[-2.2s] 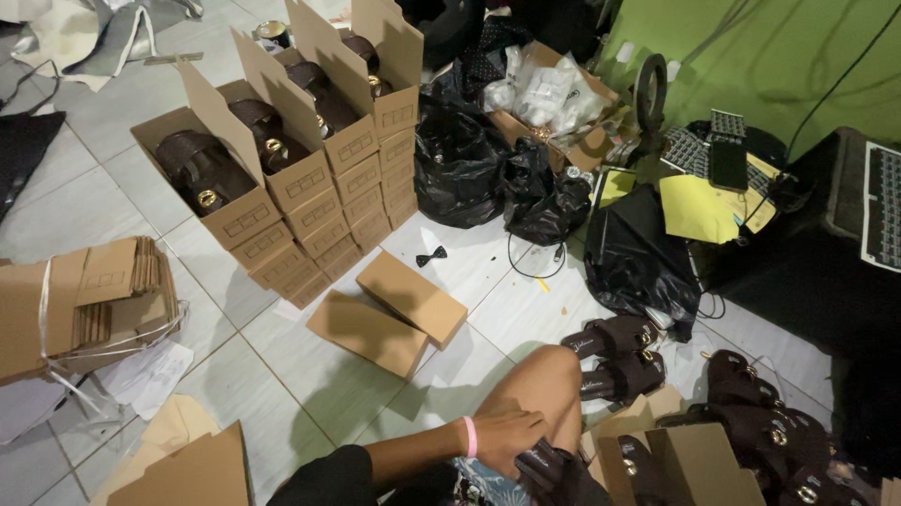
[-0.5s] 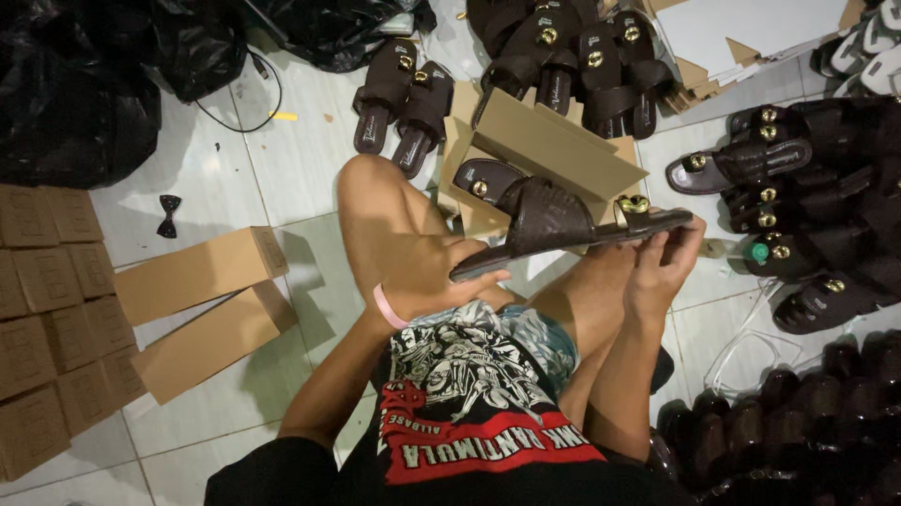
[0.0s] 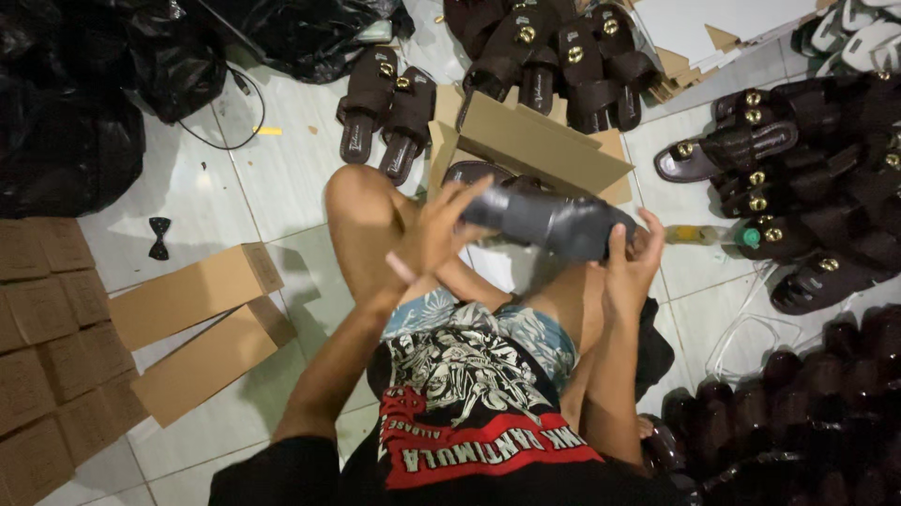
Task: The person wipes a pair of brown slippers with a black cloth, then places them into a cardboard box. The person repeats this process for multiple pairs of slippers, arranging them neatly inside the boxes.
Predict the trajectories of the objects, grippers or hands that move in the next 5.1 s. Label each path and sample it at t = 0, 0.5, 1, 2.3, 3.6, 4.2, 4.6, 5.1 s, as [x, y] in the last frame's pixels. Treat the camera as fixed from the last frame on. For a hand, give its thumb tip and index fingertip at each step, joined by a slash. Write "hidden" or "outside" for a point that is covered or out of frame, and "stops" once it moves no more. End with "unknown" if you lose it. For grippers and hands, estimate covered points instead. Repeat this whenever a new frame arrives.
brown slipper with gold buckle: [546, 222] [517, 200] [516, 203] [505, 199] hidden hidden hidden hidden
brown cardboard shoe box: [535, 169] [535, 169] [535, 182] [529, 182] [517, 193] [516, 189] [514, 185] [473, 169]
left hand: [491, 236]/[487, 173] [463, 200]/[479, 164] [459, 186]/[469, 174] [452, 213]/[460, 176] [464, 204]/[468, 175] [465, 209]/[483, 202] [467, 207]/[484, 197] [469, 222]/[437, 198]
right hand: [618, 232]/[639, 217] [555, 226]/[562, 207] [546, 228]/[547, 223] [546, 240]/[562, 203] [531, 239]/[509, 208] [531, 235]/[520, 210] [540, 234]/[521, 214] [505, 217]/[525, 141]

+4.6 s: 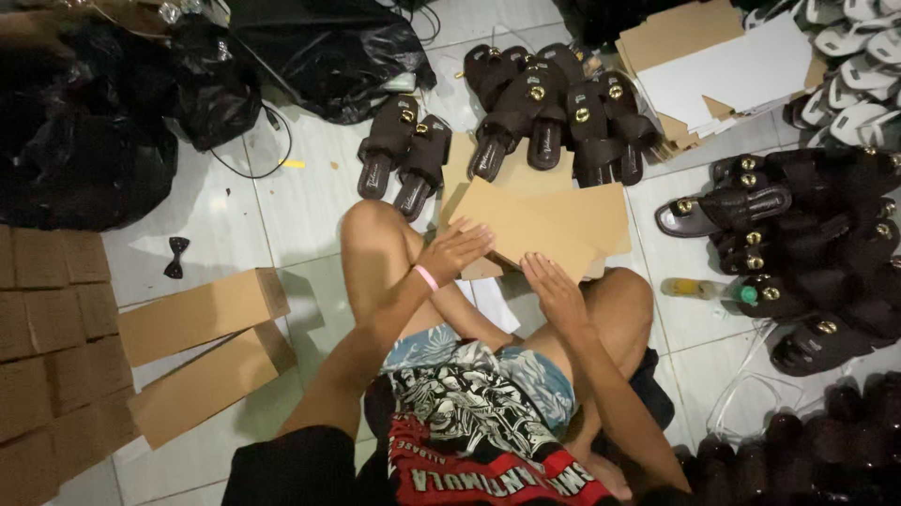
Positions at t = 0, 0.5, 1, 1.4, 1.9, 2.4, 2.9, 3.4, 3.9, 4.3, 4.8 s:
brown cardboard shoe box: [521, 232] [485, 213] [240, 463] [215, 369] stops
brown cardboard shoe box: [584, 218] [584, 218] [584, 218] [584, 218] [543, 222] [553, 230] [532, 233] [536, 235] [536, 236] [535, 242] [536, 248]
left hand: [474, 250]/[492, 241] [476, 264]/[446, 239] [249, 471]/[235, 480] [207, 379]/[163, 403] [506, 259]/[527, 251] [489, 289]/[476, 243] [483, 254]/[494, 235] [479, 240]/[501, 237] [488, 254]/[492, 239] [495, 228]/[490, 211] [485, 204]/[480, 200]
right hand: [543, 280]/[526, 260] [510, 261]/[534, 193] [381, 368]/[360, 336] [431, 332]/[423, 310] [503, 340]/[501, 321] [569, 278]/[587, 266] [543, 243]/[557, 239] [569, 267]/[574, 254] [602, 247]/[612, 237] [578, 256]/[604, 231] [582, 317]/[614, 260]

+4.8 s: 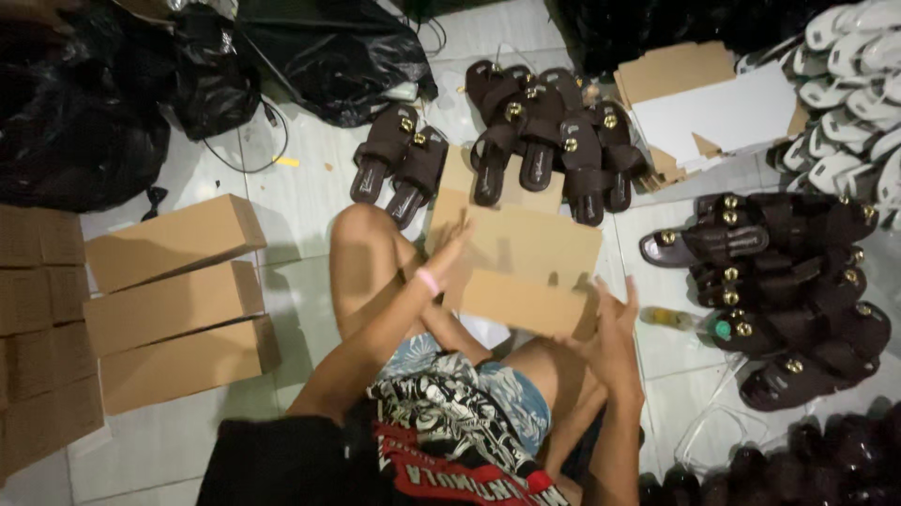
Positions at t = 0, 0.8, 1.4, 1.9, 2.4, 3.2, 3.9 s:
brown cardboard shoe box: [524, 267] [542, 236] [517, 248] stops
brown slipper with gold buckle: [418, 174] [421, 169] [394, 147] [428, 293] [472, 281] [508, 292] [546, 249]
brown slipper with gold buckle: [383, 152] [384, 147] [355, 134] [385, 284] [398, 317] [398, 317] [399, 280]
left hand: [477, 220]/[473, 215] [406, 145]/[398, 141] [352, 162]/[349, 158] [410, 326]/[387, 312] [415, 278]/[363, 212] [415, 265]/[429, 251] [419, 332]/[362, 286]
right hand: [563, 340]/[598, 286] [551, 304]/[570, 285] [492, 308]/[518, 287] [433, 340]/[448, 291] [516, 297]/[559, 241] [568, 279]/[545, 257] [581, 278]/[590, 223]

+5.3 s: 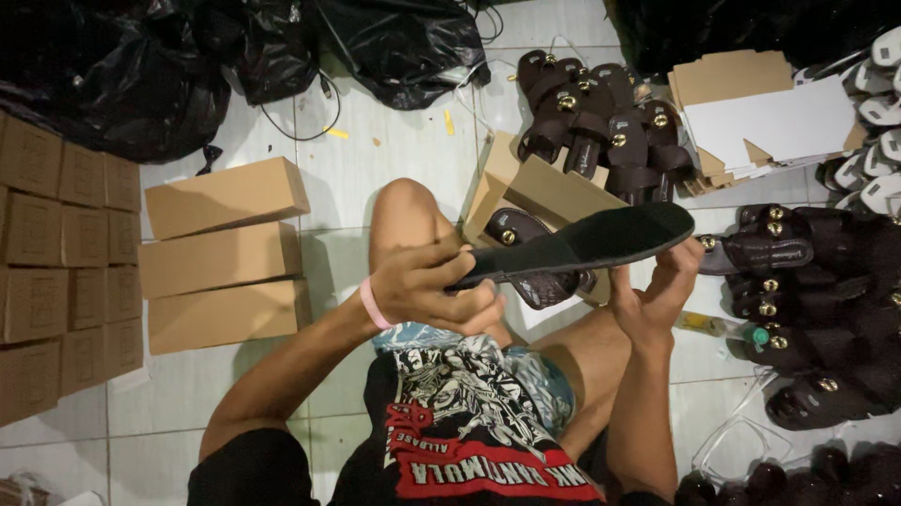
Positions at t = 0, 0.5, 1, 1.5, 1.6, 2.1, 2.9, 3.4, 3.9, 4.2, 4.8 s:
brown cardboard shoe box: [552, 218] [552, 218] [552, 218] [552, 218] [552, 218] [552, 218] [569, 237] [563, 240] [562, 245] [559, 239] [550, 228]
brown slipper with gold buckle: [570, 246] [576, 256] [577, 262] [570, 244] [569, 245] [562, 268] [554, 255] [547, 255] [546, 259] [551, 249] [544, 238]
left hand: [480, 264]/[502, 300] [483, 270]/[504, 300] [487, 284]/[501, 303] [501, 286]/[486, 247] [506, 278]/[494, 237] [503, 270]/[494, 244] [501, 248]/[526, 216] [485, 241]/[500, 230] [493, 246]/[512, 228] [515, 251]/[521, 212] [518, 248]/[527, 204]
right hand: [612, 256]/[658, 239] [617, 265]/[664, 251] [616, 270]/[666, 256] [613, 275]/[658, 251] [617, 265]/[658, 251] [620, 273]/[647, 269] [586, 283]/[595, 266] [591, 300]/[596, 275] [592, 302]/[595, 266] [584, 296]/[568, 276] [563, 240]/[586, 207]

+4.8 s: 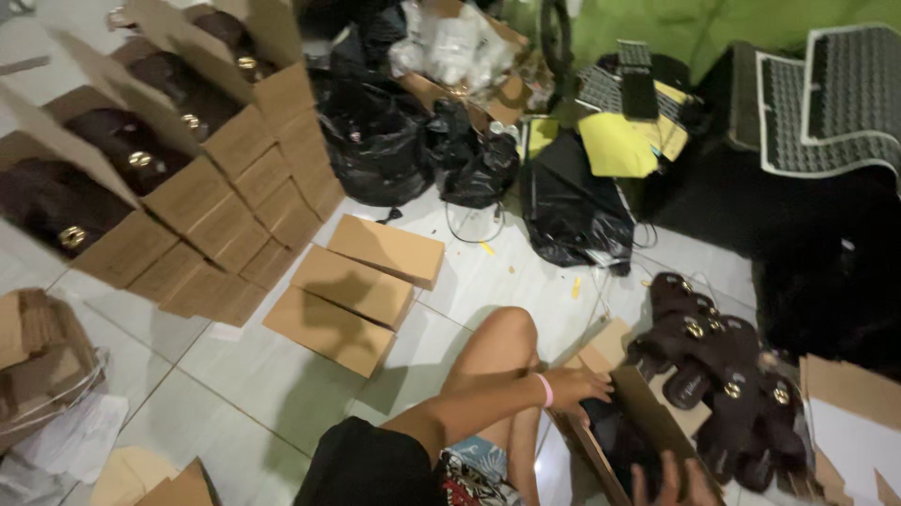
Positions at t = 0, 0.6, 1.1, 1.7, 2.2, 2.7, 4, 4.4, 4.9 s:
brown cardboard shoe box: [328, 332] [328, 332] [328, 332] [328, 332] [328, 332] [328, 332] [328, 332] [325, 299] [320, 292]
brown cardboard shoe box: [641, 436] [617, 405] [630, 430] [637, 447] [618, 431] [426, 351] [310, 359] [298, 342] [288, 335]
brown slipper with gold buckle: [624, 443] [611, 413] hidden hidden hidden hidden hidden hidden hidden
left hand: [594, 436]/[621, 401] [599, 428]/[623, 373] [588, 432]/[610, 434] [590, 442]/[613, 446] [590, 448]/[595, 424] [413, 377]/[401, 350] [389, 373]/[362, 343] [374, 344]/[344, 317] [398, 322]/[373, 291]
right hand: [640, 456]/[679, 440] [619, 400]/[644, 372] [611, 438]/[624, 408] outside/[624, 471] [621, 485]/[680, 436] [488, 413]/[517, 369] [484, 417]/[490, 396] stops

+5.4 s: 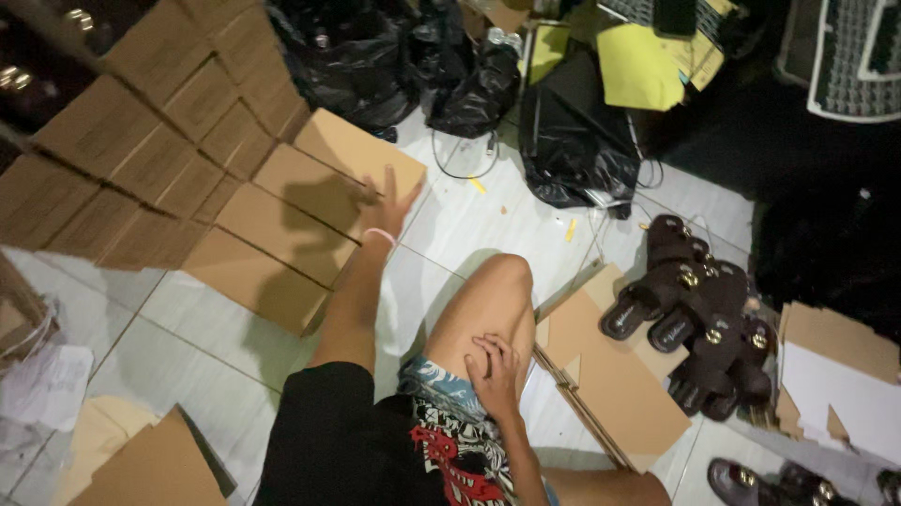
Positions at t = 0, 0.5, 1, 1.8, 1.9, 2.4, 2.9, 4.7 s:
brown cardboard shoe box: [612, 377] [612, 377] [633, 396] [622, 402] [620, 400] [621, 402] [620, 406] [615, 385]
brown cardboard shoe box: [359, 155] [339, 150] stops
left hand: [399, 194]/[426, 168] [515, 281]/[538, 273] [565, 366]/[579, 371] [561, 348]/[594, 344] [558, 369]/[584, 365] [560, 362]/[570, 371] [571, 379]/[593, 360] [549, 312]/[539, 300]
right hand: [468, 359]/[477, 340] [480, 370]/[482, 360] [531, 422]/[540, 409] [605, 411]/[626, 423] [606, 410]/[618, 416] [608, 448]/[625, 439] [646, 456]/[638, 448] [657, 438]/[667, 437]

